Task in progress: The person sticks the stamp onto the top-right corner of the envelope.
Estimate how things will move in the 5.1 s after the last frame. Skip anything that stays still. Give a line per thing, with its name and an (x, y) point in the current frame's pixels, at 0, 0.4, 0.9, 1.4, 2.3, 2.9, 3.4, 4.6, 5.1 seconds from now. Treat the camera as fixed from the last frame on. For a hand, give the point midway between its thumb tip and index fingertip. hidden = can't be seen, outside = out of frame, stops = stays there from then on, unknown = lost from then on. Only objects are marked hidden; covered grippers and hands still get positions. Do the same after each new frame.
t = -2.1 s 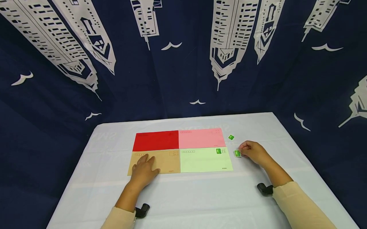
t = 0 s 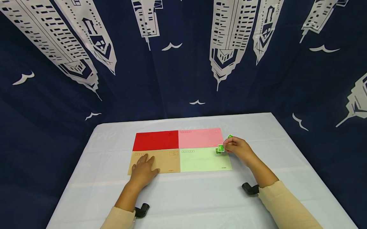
green postage stamp: (221, 148) (216, 149) (210, 148) (205, 149) (198, 149) (193, 150) (188, 150) (178, 152) (174, 153)
right hand: (228, 145) (223, 146) (217, 145) (212, 146) (205, 145) (199, 146) (194, 147) (184, 149) (180, 150)

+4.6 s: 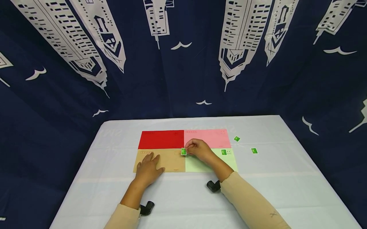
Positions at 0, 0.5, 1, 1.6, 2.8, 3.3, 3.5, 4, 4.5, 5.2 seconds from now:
right hand: (190, 149) (186, 150) (183, 150) (182, 150) (183, 150) (183, 150) (183, 150) (183, 150) (182, 153) (182, 157)

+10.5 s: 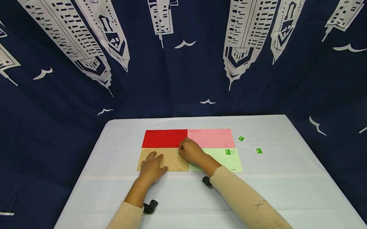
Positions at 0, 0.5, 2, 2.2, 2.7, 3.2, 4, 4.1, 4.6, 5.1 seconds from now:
left hand: (168, 162) (168, 158) (174, 149) (176, 148) (179, 147) (182, 147) (189, 146) (189, 146) (193, 145) (197, 146)

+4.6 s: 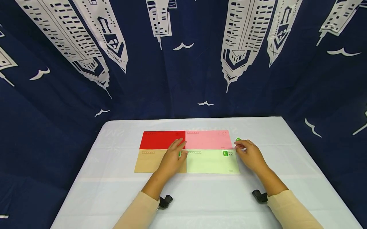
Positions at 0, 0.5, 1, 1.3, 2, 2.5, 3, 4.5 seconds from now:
left hand: (191, 147) (195, 147) (199, 147) (201, 146) (202, 146) (204, 145) stops
right hand: (240, 145) (246, 145) (251, 146) (254, 146) (260, 147) (263, 149) (264, 151) (263, 154)

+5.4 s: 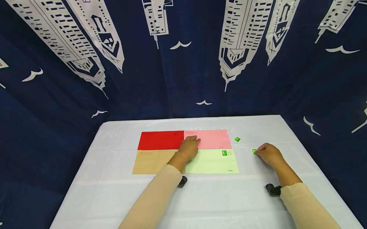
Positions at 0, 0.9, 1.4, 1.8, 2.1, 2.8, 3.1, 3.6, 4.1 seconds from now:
green postage stamp: (255, 151) (255, 151) (254, 150) (254, 148) (253, 146) (249, 143) (248, 142) (242, 139) (237, 138)
right hand: (263, 152) (264, 150) (263, 150) (260, 148) (259, 147) (256, 143) (254, 141) (249, 139) (244, 138)

